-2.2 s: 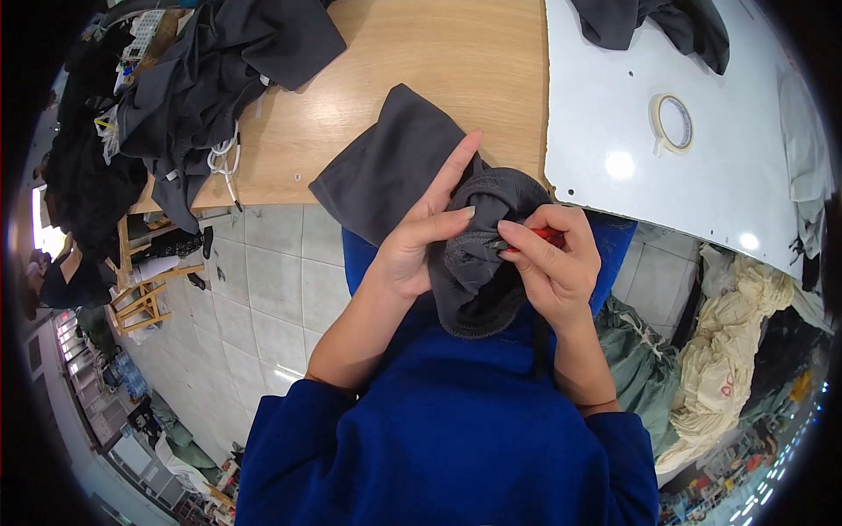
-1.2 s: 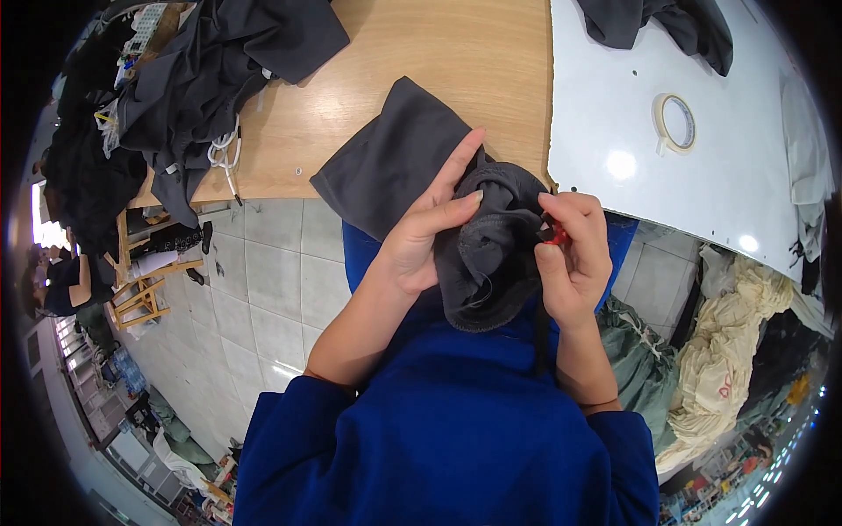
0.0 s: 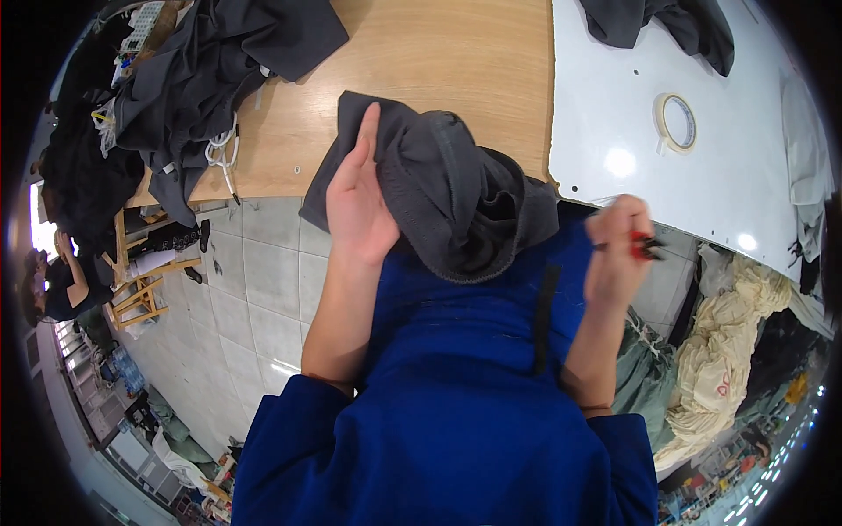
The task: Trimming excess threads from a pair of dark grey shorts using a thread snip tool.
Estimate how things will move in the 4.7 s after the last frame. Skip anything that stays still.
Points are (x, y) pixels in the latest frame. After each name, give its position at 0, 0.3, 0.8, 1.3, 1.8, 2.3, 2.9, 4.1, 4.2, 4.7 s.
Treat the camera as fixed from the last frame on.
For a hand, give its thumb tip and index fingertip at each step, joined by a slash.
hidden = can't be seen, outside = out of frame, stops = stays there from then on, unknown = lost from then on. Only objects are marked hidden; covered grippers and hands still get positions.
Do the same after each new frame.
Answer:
dark grey shorts: (441, 187) (437, 197) (436, 203) (466, 168) (476, 142) (485, 158) (472, 155) (464, 158) stops
red thread snips: (641, 246) (600, 232) (540, 214) (626, 222) (590, 202) (584, 220) (602, 259) (519, 308) (545, 281) (542, 300)
left hand: (358, 138)/(392, 106) (357, 161)/(380, 129) (393, 207)/(391, 183) (345, 163)/(398, 133) (339, 135)/(390, 97) (390, 183)/(422, 170) (451, 171)/(457, 132) (420, 154)/(427, 124) (424, 157)/(430, 128) (422, 170)/(424, 124)
right hand: (615, 206)/(609, 210) (630, 205)/(622, 224) (517, 209)/(535, 201) (623, 194)/(606, 187) (614, 168)/(597, 141) (600, 194)/(579, 158) (572, 219)/(591, 176) (504, 319)/(496, 298) (503, 291)/(504, 249) (493, 285)/(518, 223)

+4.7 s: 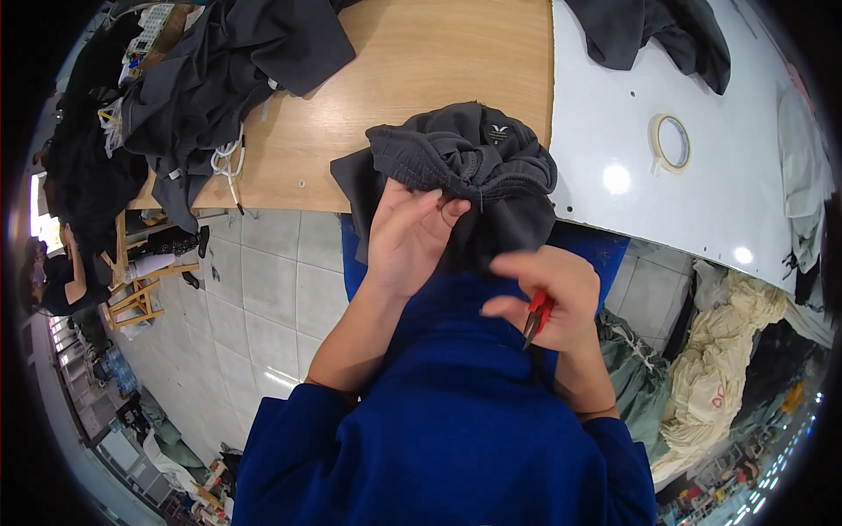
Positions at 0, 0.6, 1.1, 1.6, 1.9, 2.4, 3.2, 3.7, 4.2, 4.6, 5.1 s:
red thread snips: (537, 316) (543, 243) (538, 244) (553, 235) (567, 263) (552, 286) (575, 240) (573, 236) (577, 239) (596, 258) (569, 298)
left hand: (425, 190)/(429, 145) (450, 207)/(452, 148) (455, 210)/(461, 154) (461, 199)/(477, 169) (491, 215)/(495, 181) unknown
right hand: (491, 301)/(516, 243) (512, 252)/(521, 222) (511, 260)/(515, 233) (535, 238)/(554, 207) (533, 236)/(554, 205) (505, 299)/(534, 251) (556, 248)/(574, 224) (558, 243)/(574, 221) (559, 244)/(570, 223) (548, 248)/(587, 209) (530, 246)/(541, 244)

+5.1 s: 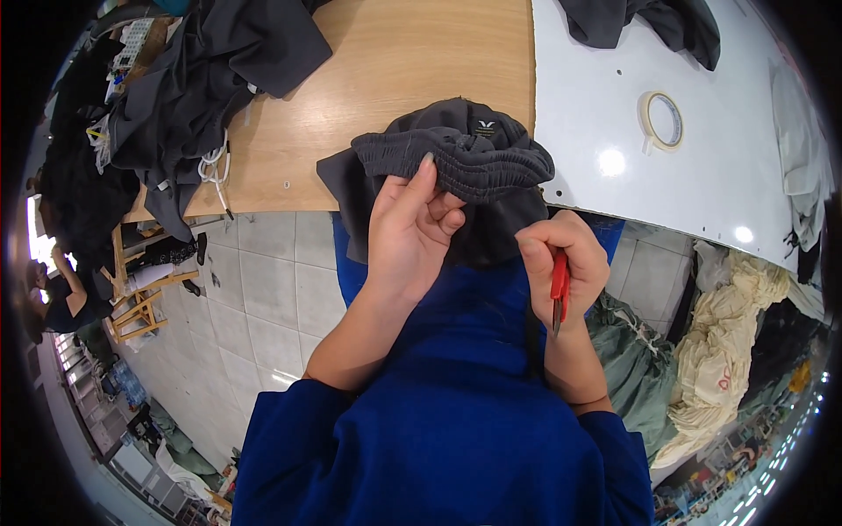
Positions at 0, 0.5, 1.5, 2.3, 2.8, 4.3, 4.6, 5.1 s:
dark grey shorts: (447, 168) (448, 165) (436, 193) (432, 39) outside (441, 122) (446, 118) (455, 132)
red thread snips: (559, 285) (496, 294) (558, 189) (813, 169) hidden (571, 170) (573, 171) (613, 165)
left hand: (418, 159)/(439, 152) (412, 167)/(430, 160) (377, 215)/(392, 201) (178, 169)/(276, 65) outside/(197, 17) (359, 157)/(322, 127) (371, 161)/(332, 123) (359, 143)/(367, 144)
right hand: (516, 234)/(527, 231) (467, 241)/(476, 239) (523, 177)/(522, 154) (685, 214)/(721, 105) unknown

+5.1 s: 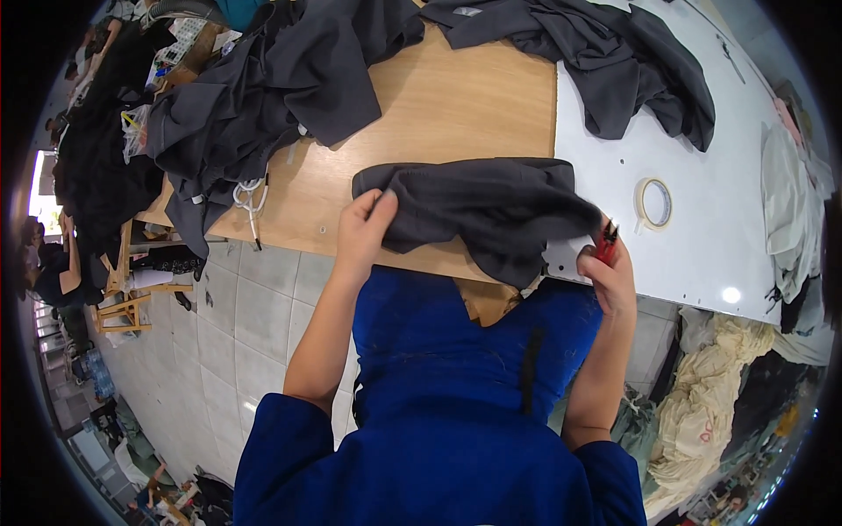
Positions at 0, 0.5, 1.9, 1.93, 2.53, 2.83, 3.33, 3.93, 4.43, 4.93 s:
dark grey shorts: (480, 210) (478, 214) (481, 238) (481, 238) (493, 225) (498, 227) (502, 223) (503, 223) (529, 232) (539, 231)
red thread snips: (606, 246) (595, 216) (606, 249) (606, 249) (594, 279) (566, 284) (577, 273) (612, 267) (662, 292) (637, 285)
left hand: (398, 207)/(402, 208) (377, 175)/(406, 187) (403, 248)/(400, 242) (402, 247)/(402, 241) (440, 218)/(472, 204) (446, 219)/(475, 203) (437, 220)/(458, 204) (388, 216)/(373, 196) (460, 219)/(459, 217) (509, 256)/(529, 259)
right hand: (585, 258)/(584, 215) (581, 208)/(578, 221) (593, 244)/(588, 239) (593, 244)/(589, 239) (558, 276)/(571, 258) (533, 269)/(531, 260) (557, 260)/(550, 261) (591, 259)/(579, 252) (645, 274)/(643, 263) (610, 260)/(609, 248)

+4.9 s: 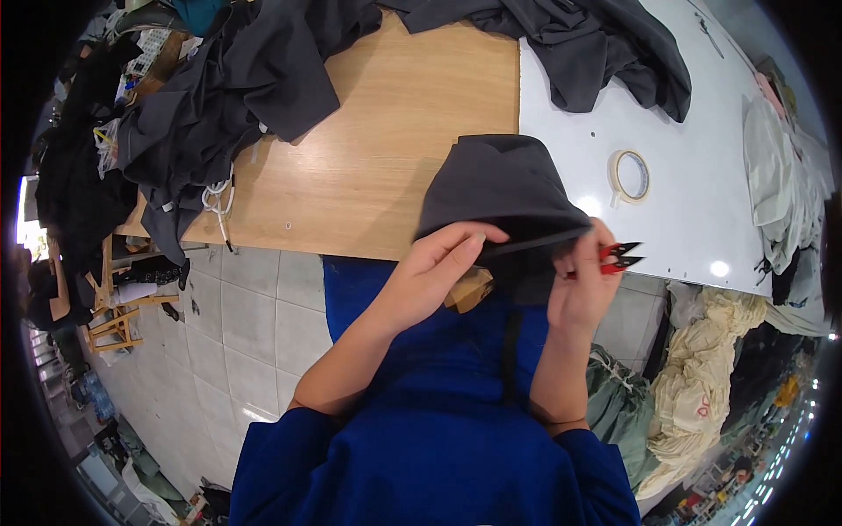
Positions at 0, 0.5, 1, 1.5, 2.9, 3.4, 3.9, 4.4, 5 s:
dark grey shorts: (503, 208) (495, 214) (496, 219) (503, 225) (505, 214) stops
red thread snips: (613, 259) (601, 267) (579, 241) (568, 297) (524, 287) (520, 281) stops
left hand: (470, 235)/(494, 238) (481, 262)/(488, 241) (450, 281)/(417, 255) (430, 241)/(418, 216) (459, 281)/(465, 288) stops
right hand: (582, 234)/(580, 221) (570, 254)/(560, 234) (545, 224)/(541, 230) (535, 291)/(534, 276) (498, 286)/(518, 248) (497, 288)/(518, 250) (502, 290)/(521, 257) stops

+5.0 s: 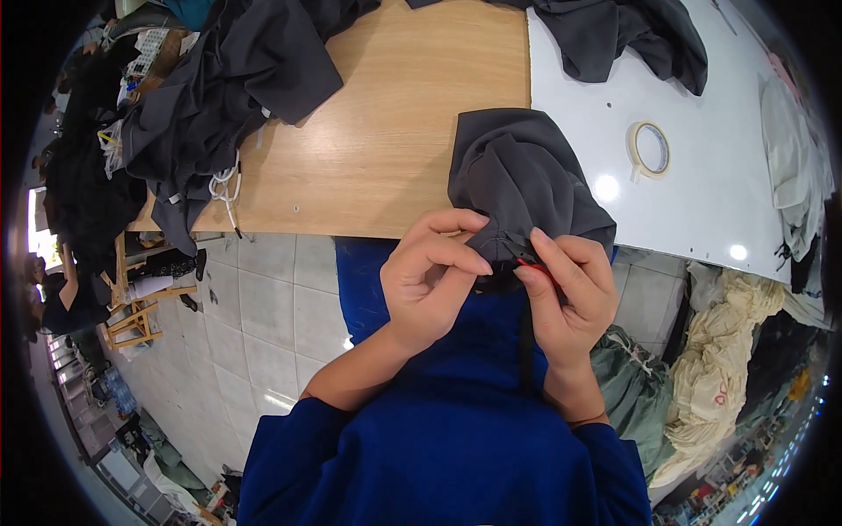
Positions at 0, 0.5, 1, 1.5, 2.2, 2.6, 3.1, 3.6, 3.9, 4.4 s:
dark grey shorts: (522, 188) (525, 187) (517, 193) (513, 201) (523, 193) (521, 198) (525, 198) (525, 196) (527, 196) (525, 208)
red thread snips: (533, 263) (563, 287) (563, 289) (581, 216) (578, 243) (571, 247) (551, 260) (553, 259) (563, 267) (584, 331)
left hand: (476, 261)/(480, 267) (483, 263)/(490, 268) (462, 245)/(459, 223) (466, 232)/(487, 225) (501, 244)/(505, 236) (483, 231)/(491, 219) (494, 241)/(504, 230) (505, 247)/(511, 230) (497, 243)/(503, 228) (458, 214)/(486, 211)
right hand: (514, 273)/(534, 235) (510, 264)/(526, 237) (526, 266)/(541, 241) (556, 197)/(545, 198) (540, 227)/(536, 217) (558, 265)/(563, 230) (519, 266)/(541, 228) (529, 262)/(546, 232) (536, 268)/(554, 241) (545, 337)/(569, 302)

